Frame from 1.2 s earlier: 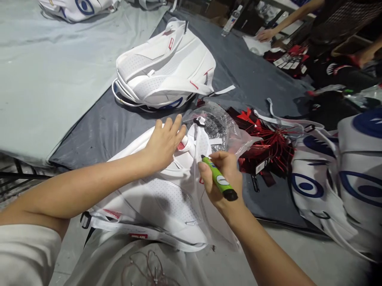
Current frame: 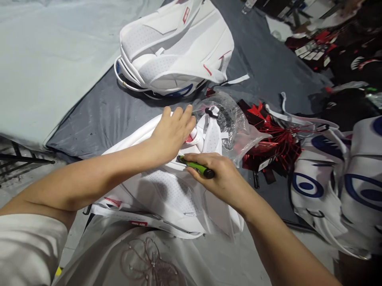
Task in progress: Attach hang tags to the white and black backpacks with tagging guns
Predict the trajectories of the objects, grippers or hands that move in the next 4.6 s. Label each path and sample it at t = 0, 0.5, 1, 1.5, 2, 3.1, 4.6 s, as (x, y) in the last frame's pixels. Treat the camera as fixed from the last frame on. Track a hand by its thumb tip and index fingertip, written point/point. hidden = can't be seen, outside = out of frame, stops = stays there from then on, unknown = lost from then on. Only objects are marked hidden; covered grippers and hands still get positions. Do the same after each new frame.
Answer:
white shark-print backpack: (167, 183) (166, 182) (168, 182) (155, 187) (181, 171) (171, 183) (169, 187)
green pen-shaped tool: (197, 167) (193, 170) (195, 170) (185, 172) (179, 167) (180, 179) (170, 160)
left hand: (179, 140)/(193, 118) (180, 141)/(193, 117) (181, 142)/(193, 118) (175, 142)/(192, 118) (174, 137)/(190, 120) (155, 142)/(178, 122) (151, 141)/(167, 106)
right hand: (187, 168)/(180, 162) (186, 169)/(180, 164) (185, 170)/(179, 164) (181, 171)/(180, 172) (174, 167)/(179, 167) (174, 177)/(180, 180) (164, 158)/(161, 152)

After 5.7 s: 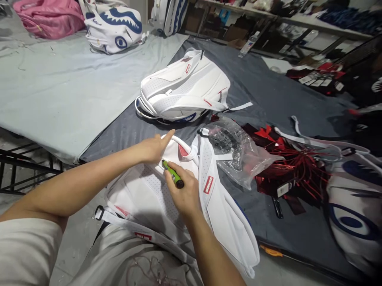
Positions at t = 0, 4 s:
white shark-print backpack: (173, 199) (174, 214)
right hand: (167, 170)/(165, 163) (261, 172)/(263, 170)

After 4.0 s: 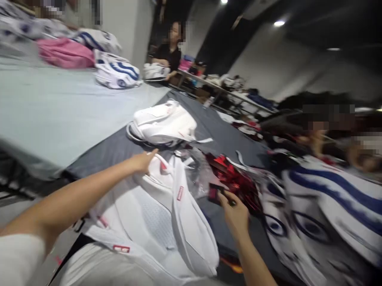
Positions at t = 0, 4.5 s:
white shark-print backpack: (155, 218) (322, 179)
white shark-print backpack: (162, 125) (169, 130)
left hand: (151, 173)/(156, 150) (162, 154)/(165, 143)
right hand: (214, 184)/(216, 183) (243, 214)/(236, 194)

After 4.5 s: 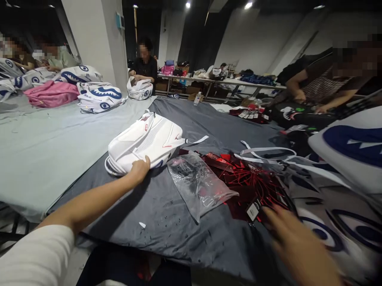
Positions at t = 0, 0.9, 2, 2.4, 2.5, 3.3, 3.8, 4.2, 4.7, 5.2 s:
white shark-print backpack: (145, 145) (106, 202) (123, 215) (121, 214) (122, 214) (116, 201) (115, 199) (113, 198) (116, 199) (117, 198)
green pen-shaped tool: hidden hidden (181, 279) (177, 248) (177, 230) (174, 216) (171, 212) (174, 211) (175, 210) (176, 207)
left hand: (145, 172)/(147, 159) outside (150, 182)/(142, 174) (155, 204)/(152, 198) (154, 203)/(153, 198) (154, 207)/(150, 205) stops
right hand: (258, 229)/(241, 204) (183, 214)/(176, 196) (152, 262)/(147, 248) (166, 236)/(169, 224) (165, 224)/(171, 211) (163, 205)/(164, 209) (163, 202)/(163, 206) (164, 200)/(164, 206) stops

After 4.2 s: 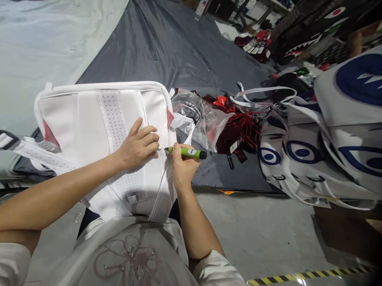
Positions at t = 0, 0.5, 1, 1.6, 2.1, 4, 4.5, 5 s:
white shark-print backpack: (109, 147) (112, 147) (115, 146) (117, 148) (117, 152) hidden hidden (163, 156)
green pen-shaped tool: (186, 152) (187, 151) (188, 148) (185, 146) (186, 147) (173, 182) (168, 175) (163, 169)
right hand: (175, 143)/(173, 148) (174, 141)/(172, 149) (174, 140)/(173, 146) (173, 139)/(171, 145) (174, 139)/(172, 145) (160, 183)/(158, 165) unknown

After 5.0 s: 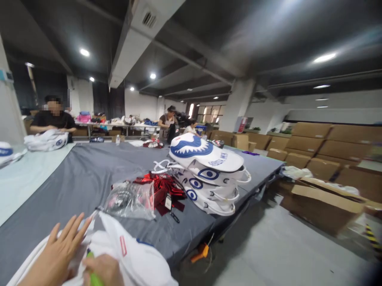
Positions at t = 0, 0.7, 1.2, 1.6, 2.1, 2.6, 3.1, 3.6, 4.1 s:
white shark-print backpack: (98, 258) outside outside outside outside outside outside stops
green pen-shaped tool: (94, 272) (99, 223) (101, 224) (103, 245) (86, 258) (83, 261) (86, 261) (87, 261) (82, 261)
left hand: (71, 259)/(90, 224) (78, 253)/(85, 221) (79, 254)/(86, 219) (76, 251)/(84, 220) stops
right hand: (84, 273)/(80, 262) (88, 259)/(92, 223) (92, 254)/(93, 223) (100, 251)/(98, 240) (100, 255)/(86, 258) (99, 255)/(84, 263) (102, 256)/(88, 262) (100, 257)/(87, 263) (97, 258)/(84, 262)

